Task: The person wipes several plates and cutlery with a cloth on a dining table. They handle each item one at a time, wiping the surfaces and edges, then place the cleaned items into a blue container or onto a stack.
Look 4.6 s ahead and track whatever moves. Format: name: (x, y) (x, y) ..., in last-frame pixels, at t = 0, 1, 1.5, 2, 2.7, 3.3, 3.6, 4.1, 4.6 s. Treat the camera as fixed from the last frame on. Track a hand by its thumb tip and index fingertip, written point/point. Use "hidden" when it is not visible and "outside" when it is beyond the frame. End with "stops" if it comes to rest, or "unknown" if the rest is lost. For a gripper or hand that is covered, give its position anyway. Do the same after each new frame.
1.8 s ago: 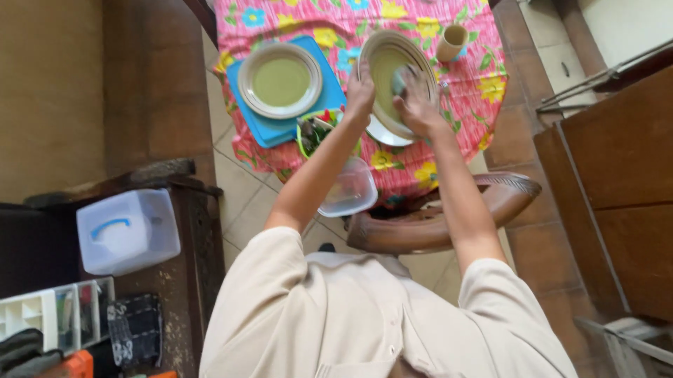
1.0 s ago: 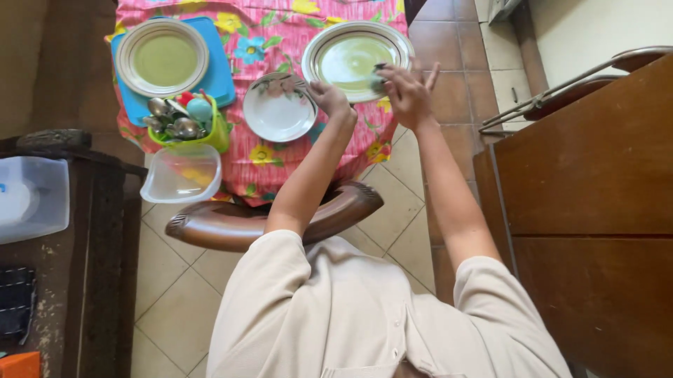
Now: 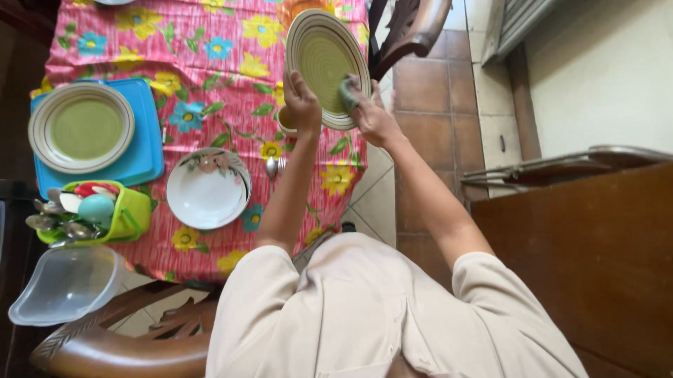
green plate with striped cream rim: (327, 68) (279, 23) (279, 10) (266, 10) (276, 16) (286, 18) (290, 22) (287, 43) (260, 13)
small green and mauve cloth: (349, 93) (321, 12) outside outside (319, 12) (291, 13) (279, 14) (307, 12) (279, 15)
left hand: (299, 76)/(291, 67) (249, 51)/(238, 58) (263, 56)/(250, 70) (241, 45)/(254, 60) (257, 20)/(243, 22) (278, 24)/(263, 25) (278, 29)/(263, 23) (274, 54)/(267, 53) (236, 44)/(238, 32)
right hand: (352, 108)/(345, 88) (320, 1)/(318, 14) outside/(306, 1) outside (332, 36)/(296, 15) (307, 28)/(285, 21) (299, 44)/(275, 24) (310, 13)/outside (306, 39)/(277, 31)

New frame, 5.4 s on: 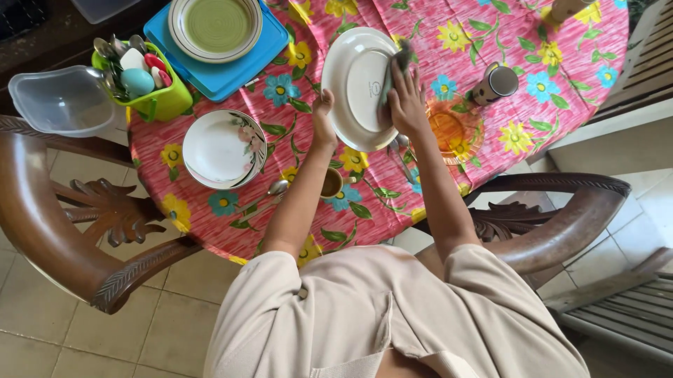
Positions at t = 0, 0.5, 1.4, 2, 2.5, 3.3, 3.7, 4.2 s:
green plate with striped cream rim: (364, 89) (359, 82) (353, 94) (368, 94) (372, 77) (350, 95) (362, 76) (346, 82)
small green and mauve cloth: (395, 76) (347, 95) (358, 112) (404, 136) (414, 104) (352, 116) (365, 100) (342, 113)
left hand: (327, 92)/(339, 88) (328, 100)/(329, 105) (321, 100)/(326, 95) (329, 84)/(337, 76) (356, 94)/(362, 81) (329, 125)/(330, 115) (350, 122)/(339, 94) (337, 122)/(329, 107)
right hand: (390, 87)/(394, 61) (348, 114)/(337, 91) (356, 144)/(345, 119) (421, 119)/(401, 116) (412, 93)/(402, 100) (343, 144)/(339, 111) (352, 133)/(350, 97) (341, 142)/(325, 116)

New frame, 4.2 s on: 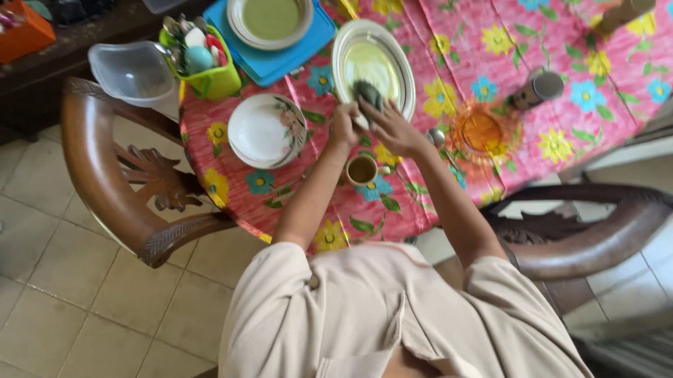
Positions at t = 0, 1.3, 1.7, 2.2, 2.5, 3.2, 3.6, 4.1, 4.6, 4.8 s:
green plate with striped cream rim: (373, 76) (373, 95) (436, 87) (516, 92) (546, 91) (559, 107) (530, 94) (485, 88) (435, 89) (411, 79)
small green and mauve cloth: (368, 98) (382, 117) (455, 114) (569, 105) (587, 115) (631, 78) (570, 88) (546, 103) (455, 76) (416, 101)
left hand: (361, 114)/(355, 100) (354, 129)/(356, 108) (409, 119)/(411, 94) (485, 128)/(482, 102) (510, 124)/(508, 97) (527, 121)/(528, 112) (490, 107)/(482, 112) (449, 107)/(438, 84) (406, 91)/(392, 47) (385, 79)/(388, 55)
right hand: (365, 125)/(352, 100) (382, 156)/(369, 123) (449, 151)/(438, 119) (557, 132)/(550, 102) (575, 148)/(568, 118) (592, 98)/(620, 70) (547, 103)/(569, 75) (539, 102)/(545, 93) (430, 92)/(434, 64) (408, 126)/(403, 98)

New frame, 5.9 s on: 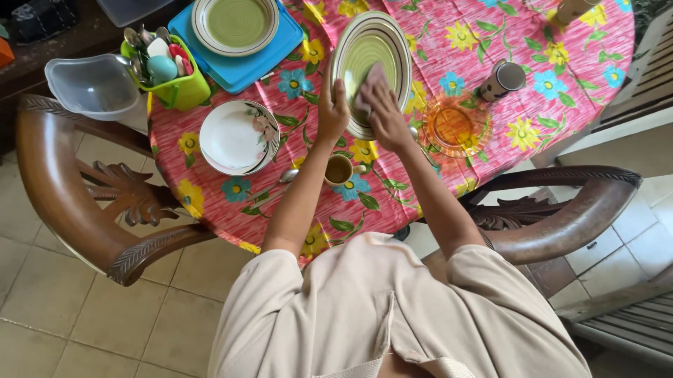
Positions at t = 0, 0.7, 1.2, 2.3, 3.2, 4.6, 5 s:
green plate with striped cream rim: (371, 75) (337, 57) (381, 87) (483, 114) (523, 140) (510, 129) (475, 113)
small green and mauve cloth: (372, 86) (387, 66) (419, 133) (495, 128) (566, 108) (527, 116) (479, 105)
left hand: (342, 82)/(333, 56) (293, 76)/(274, 63) (335, 85)/(333, 81) (453, 104)/(451, 100) (523, 137)/(533, 124) (503, 119)/(509, 102) (469, 100)/(463, 87)
right hand: (368, 111)/(362, 85) (379, 95)/(368, 71) (427, 97)/(413, 93) (468, 154)/(475, 125) (567, 116)/(576, 89) (500, 128)/(520, 101) (458, 136)/(462, 109)

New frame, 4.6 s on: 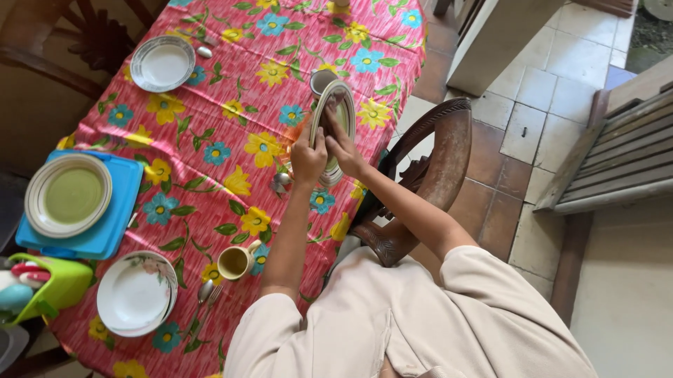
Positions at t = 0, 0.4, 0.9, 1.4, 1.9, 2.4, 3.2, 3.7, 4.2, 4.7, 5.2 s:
green plate with striped cream rim: (333, 131) (298, 137) (245, 158) (201, 194) (203, 193) (208, 195) (190, 191) (220, 185) (210, 177) (224, 192) (239, 187)
small green and mauve cloth: (335, 113) (292, 133) (263, 155) (243, 161) (253, 155) (224, 204) (231, 186) (265, 170) (259, 176) (242, 222) (236, 200)
left hand: (321, 128)/(316, 112) (282, 133)/(274, 124) (221, 174)/(216, 167) (175, 224)/(169, 222) (161, 234)/(162, 229) (179, 215)/(179, 209) (162, 224)/(160, 218) (182, 210)/(181, 205) (200, 198)/(189, 182) (192, 201)/(174, 196) (202, 200)/(191, 191)
right hand: (324, 137)/(321, 106) (297, 165)/(282, 144) (261, 178)/(244, 160) (250, 177)/(236, 172) (244, 166)/(248, 141) (223, 225)/(190, 214) (236, 207)/(221, 190) (253, 180)/(253, 170) (246, 184)/(249, 173) (235, 221)/(219, 222) (238, 215)/(220, 185)

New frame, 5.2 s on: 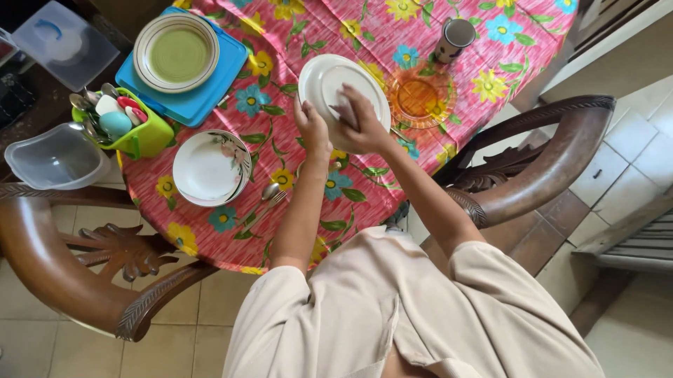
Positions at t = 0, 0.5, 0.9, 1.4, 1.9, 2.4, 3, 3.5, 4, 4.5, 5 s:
green plate with striped cream rim: (344, 103) (386, 103) (424, 89) (465, 78) (501, 69) (503, 69) (499, 74) (502, 73) (495, 76) (441, 86) (393, 68)
small green and mauve cloth: (346, 110) (398, 122) (447, 114) (488, 90) (485, 103) (521, 80) (507, 85) (492, 88) (506, 62) (449, 71) (389, 80)
left hand: (307, 100)/(298, 88) (343, 97)/(343, 89) (375, 83)/(376, 81) (424, 70)/(421, 70) (465, 59)/(461, 59) (466, 54)/(460, 53) (466, 57)/(469, 54) (464, 57)/(473, 57) (461, 61)/(468, 58) (406, 74)/(413, 69) (351, 71)/(362, 77)
right hand: (339, 127)/(339, 89) (381, 145)/(370, 120) (432, 131)/(427, 102) (467, 96)/(472, 69) (470, 122)/(465, 97) (500, 92)/(510, 60) (482, 99)/(488, 69) (466, 109)/(465, 83) (474, 76)/(487, 45) (418, 92)/(420, 63) (370, 110)/(367, 78)

